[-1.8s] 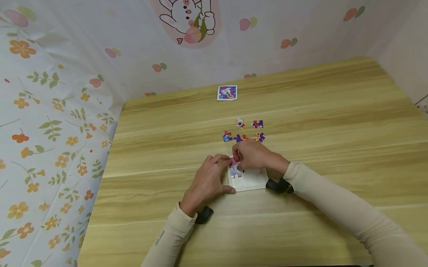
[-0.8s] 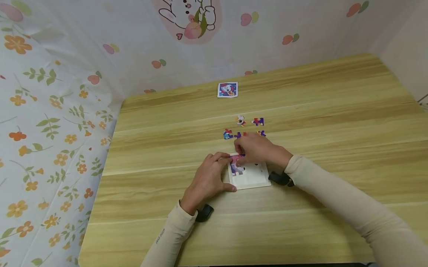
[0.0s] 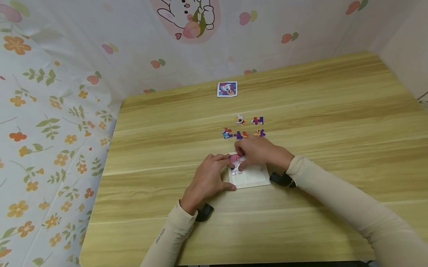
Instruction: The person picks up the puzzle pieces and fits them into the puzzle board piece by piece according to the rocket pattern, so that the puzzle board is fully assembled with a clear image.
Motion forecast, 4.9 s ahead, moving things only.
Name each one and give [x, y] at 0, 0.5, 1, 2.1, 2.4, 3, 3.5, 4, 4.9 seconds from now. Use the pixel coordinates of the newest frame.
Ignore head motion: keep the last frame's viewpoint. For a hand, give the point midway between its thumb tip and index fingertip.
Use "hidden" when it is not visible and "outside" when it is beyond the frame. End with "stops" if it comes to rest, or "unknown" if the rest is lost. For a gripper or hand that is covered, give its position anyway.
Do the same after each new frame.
right hand: [242, 164] [242, 163] [242, 163] [241, 172] [242, 173] [244, 171] [243, 172] [241, 170] [246, 157]

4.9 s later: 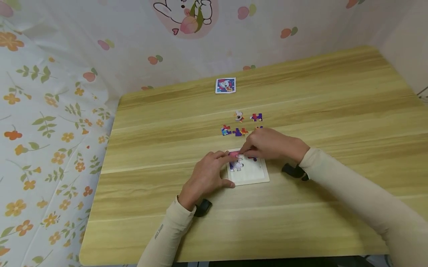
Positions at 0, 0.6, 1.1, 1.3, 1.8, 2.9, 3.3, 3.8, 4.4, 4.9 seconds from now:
white rabbit-face puzzle piece: [239, 116] [239, 116] [239, 115] [240, 115] [242, 118] [245, 160] [243, 163] stops
right hand: [245, 154] [243, 116] [243, 117] [244, 118] [245, 120] [250, 163] [250, 169] [248, 167] [249, 165] [251, 164]

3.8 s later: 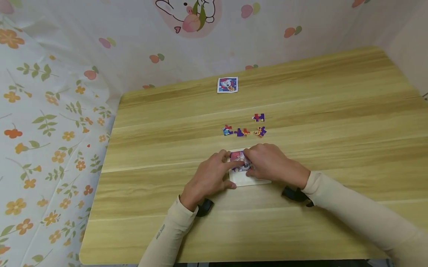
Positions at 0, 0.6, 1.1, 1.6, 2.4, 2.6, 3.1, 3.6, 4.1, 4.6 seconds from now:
red and purple puzzle piece: [259, 117] [259, 117] [259, 117] [259, 117] [259, 117] [258, 117] [258, 118] [261, 126] [261, 144] [259, 161]
right hand: [250, 168] [251, 166] [253, 165] [257, 148] [266, 117] [264, 118] [267, 116] [268, 124] [267, 142] [266, 157]

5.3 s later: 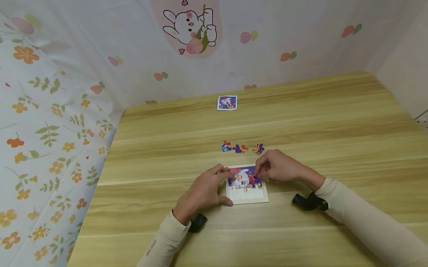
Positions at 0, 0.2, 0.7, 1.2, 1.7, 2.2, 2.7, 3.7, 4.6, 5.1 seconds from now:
right hand: [260, 179] [260, 178] [261, 178] [260, 176] [260, 178] [253, 184] [253, 183] [261, 179] [240, 153] [230, 149]

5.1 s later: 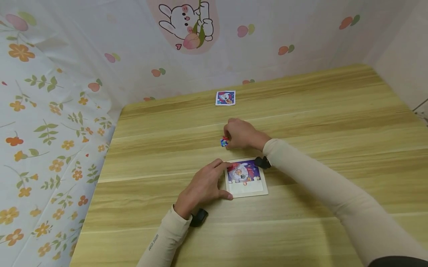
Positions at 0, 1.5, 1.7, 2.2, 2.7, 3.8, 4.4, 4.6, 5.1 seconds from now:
blue and red puzzle piece: [225, 141] [234, 153] [236, 161] [238, 176] [236, 183] [234, 187] stops
right hand: [229, 144] [237, 148] [239, 154] [239, 171] [237, 179] [237, 183] [236, 183] [237, 182] [237, 186]

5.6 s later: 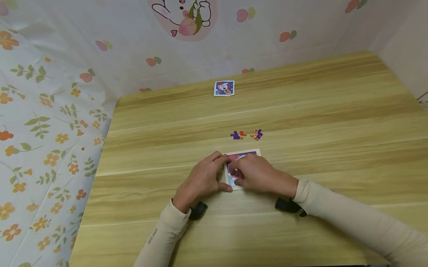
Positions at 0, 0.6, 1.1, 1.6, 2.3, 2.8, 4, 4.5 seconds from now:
purple and orange puzzle piece: [238, 135] [238, 135] [238, 135] [238, 136] [237, 137] [240, 140] [246, 172] [245, 178]
right hand: [236, 180] [238, 179] [244, 141] [244, 138] [246, 134] [247, 137] [252, 166] [252, 172]

